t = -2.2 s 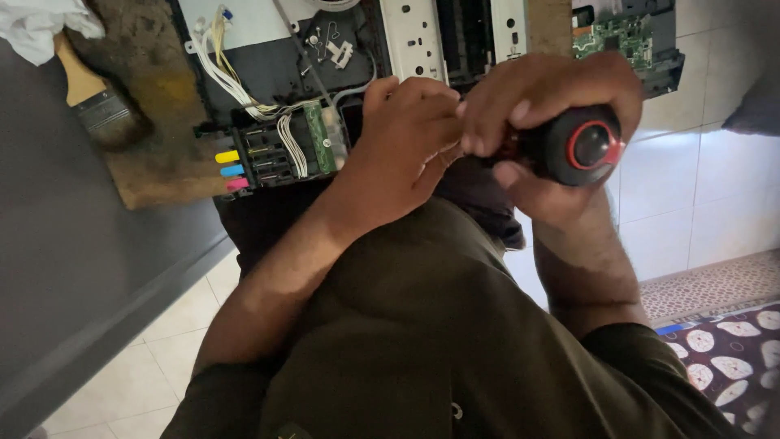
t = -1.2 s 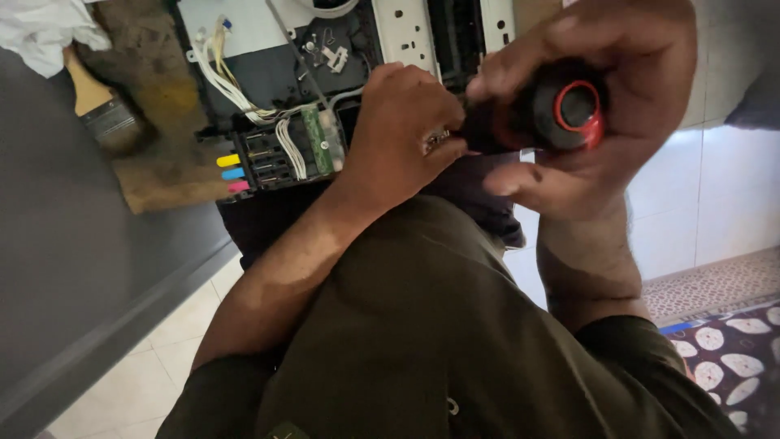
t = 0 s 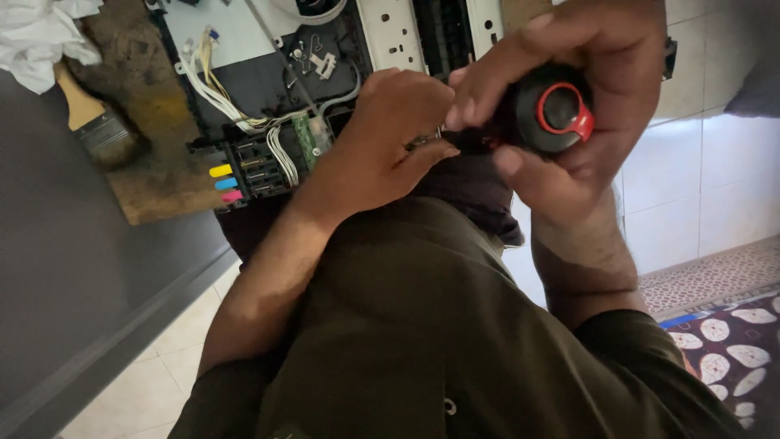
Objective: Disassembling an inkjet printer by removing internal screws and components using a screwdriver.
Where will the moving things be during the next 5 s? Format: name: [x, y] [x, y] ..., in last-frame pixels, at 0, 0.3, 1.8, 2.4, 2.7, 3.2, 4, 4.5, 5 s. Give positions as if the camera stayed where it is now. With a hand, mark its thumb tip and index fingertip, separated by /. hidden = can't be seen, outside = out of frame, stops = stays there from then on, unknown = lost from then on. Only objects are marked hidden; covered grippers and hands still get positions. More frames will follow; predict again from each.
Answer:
black and red multi-bit screwdriver: [524, 117] [518, 151] [524, 140] [541, 160] [527, 226] [582, 195] [659, 155] [665, 136] [619, 124]
left hand: [458, 141]/[455, 127] [465, 151]/[458, 132] [454, 140]/[438, 132] [442, 166]/[457, 131] [428, 135]/[436, 153] [445, 133]/[438, 139] [440, 83]/[405, 107] [328, 73]/[309, 39] [518, 215]/[539, 132]
right hand: [497, 141]/[547, 35] [472, 211]/[555, 32] [456, 159]/[496, 60] [523, 199]/[525, 111] [522, 266]/[487, 205] [597, 239]/[610, 158] [728, 197]/[688, 142] [725, 166]/[741, 79] [705, 131]/[710, 44]

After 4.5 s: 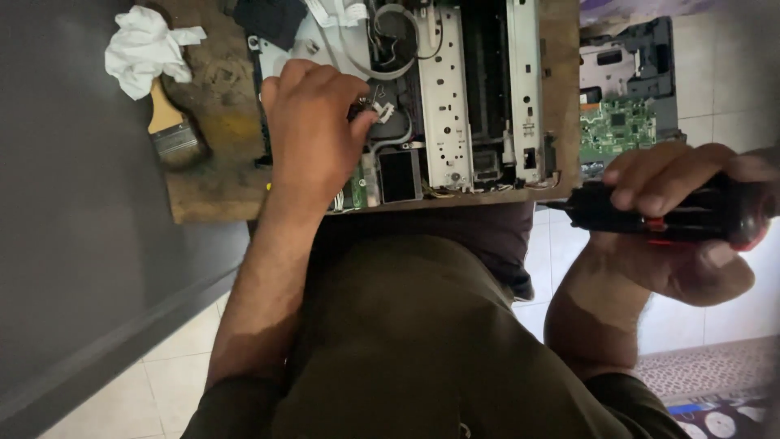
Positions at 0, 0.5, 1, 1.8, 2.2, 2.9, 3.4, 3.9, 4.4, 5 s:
black and red multi-bit screwdriver: [664, 213] [626, 198] [669, 165] [661, 163] [667, 165] [678, 158] [674, 164] [669, 168] [668, 155] [669, 168]
left hand: [375, 121]/[365, 93] [530, 266]/[556, 196] [572, 177]/[572, 178] [574, 173]/[565, 176] [572, 174]/[566, 177] [574, 172]/[585, 175] [581, 177]/[591, 176] [577, 176]/[578, 176] [576, 171]/[578, 178] [574, 178]/[586, 173]
right hand: [716, 245]/[726, 176] [698, 214]/[701, 145] [599, 162]/[663, 123] [589, 160]/[649, 123] [599, 163]/[657, 123] [646, 166]/[700, 118] [639, 171]/[688, 122] [633, 181]/[676, 125] [635, 155]/[689, 119] [637, 165]/[719, 120]

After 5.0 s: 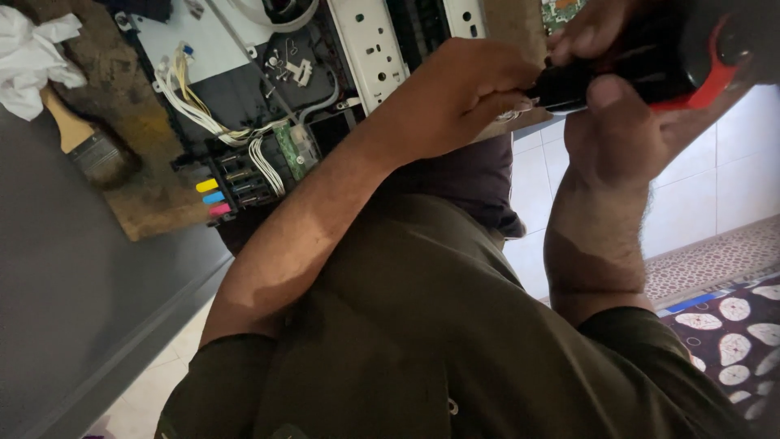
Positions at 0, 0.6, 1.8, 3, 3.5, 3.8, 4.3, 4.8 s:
black and red multi-bit screwdriver: [640, 67] [633, 82] [654, 89] [652, 80] [650, 80] [649, 73] [656, 68] [662, 76]
left hand: [532, 102]/[549, 91] [537, 100]/[507, 108] [541, 100]/[543, 102] [534, 107]/[531, 107] [531, 100]/[546, 95] [542, 123]/[513, 98] [547, 117]/[548, 74] [552, 104]/[547, 103]
right hand: [602, 71]/outside [703, 101]/[623, 62] [689, 134]/[669, 21] [705, 96]/[632, 77] [708, 112]/[665, 41] [604, 95]/[644, 36] [637, 76]/[642, 35] [635, 85]/outside

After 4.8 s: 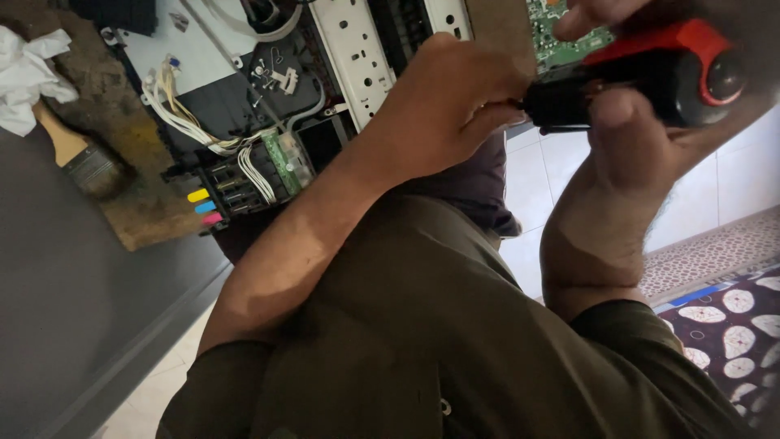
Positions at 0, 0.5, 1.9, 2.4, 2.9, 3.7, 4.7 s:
black and red multi-bit screwdriver: [631, 85] [626, 64] [619, 146] [653, 122] [657, 105] [626, 104] outside
left hand: [534, 109]/[530, 108] [532, 110]/[512, 100] [469, 103]/[468, 111] [466, 112]/[454, 106] [282, 100]/[268, 83] [448, 170]/[458, 141] [304, 157]/[308, 141]
right hand: [604, 95]/outside [606, 102]/outside [643, 174]/[641, 107] [651, 134]/[662, 95] [689, 73]/[677, 76] [722, 117]/[671, 90] [589, 17]/outside

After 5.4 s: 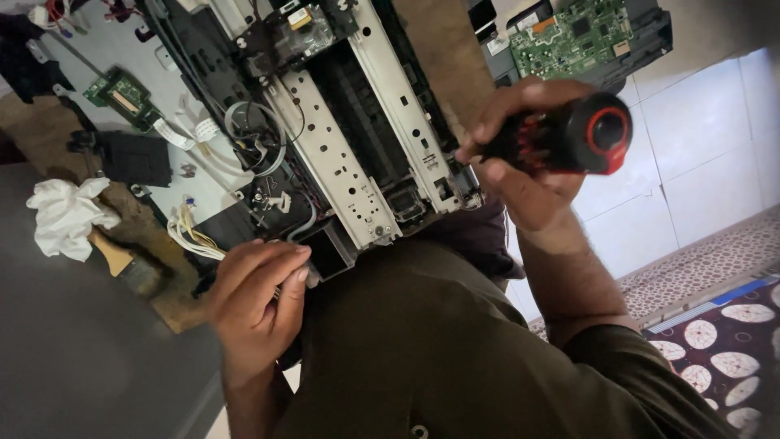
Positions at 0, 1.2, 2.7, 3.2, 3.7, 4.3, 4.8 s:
black and red multi-bit screwdriver: [551, 139] [554, 168] [525, 195] [526, 147] [521, 156] [539, 146] [527, 151]
left hand: [300, 263]/[305, 254] [462, 157]/[467, 155] [470, 161]/[465, 169] [469, 164]/[476, 159] [475, 162]/[453, 174] [466, 153]/[460, 161] [481, 164]/[467, 157]
right hand: [485, 160]/[531, 106] [548, 220]/[587, 81] [503, 225]/[462, 129] [471, 171]/[500, 103] [469, 189]/[490, 108] [464, 173]/[513, 96] [454, 181]/[522, 97]

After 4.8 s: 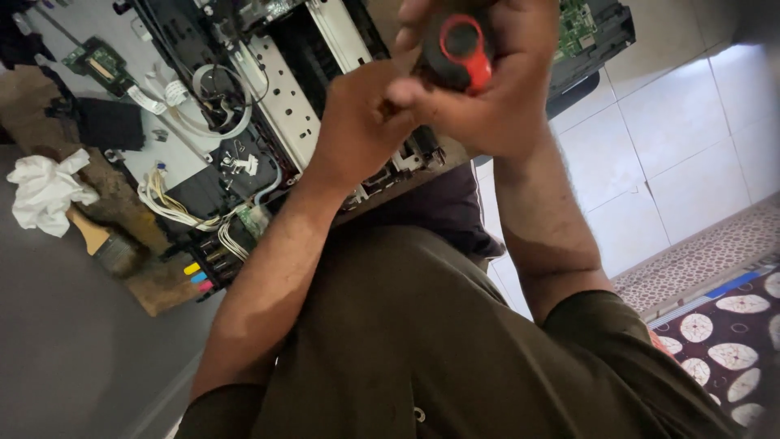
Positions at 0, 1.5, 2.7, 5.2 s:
black and red multi-bit screwdriver: [453, 56] [473, 62] [564, 71] [536, 102]
left hand: [432, 103]/[423, 105] [437, 105]/[415, 110] [424, 110]/[428, 106] outside
right hand: [393, 95]/outside [422, 78]/[438, 20] [562, 70]/[569, 15] [623, 132]/[573, 55]

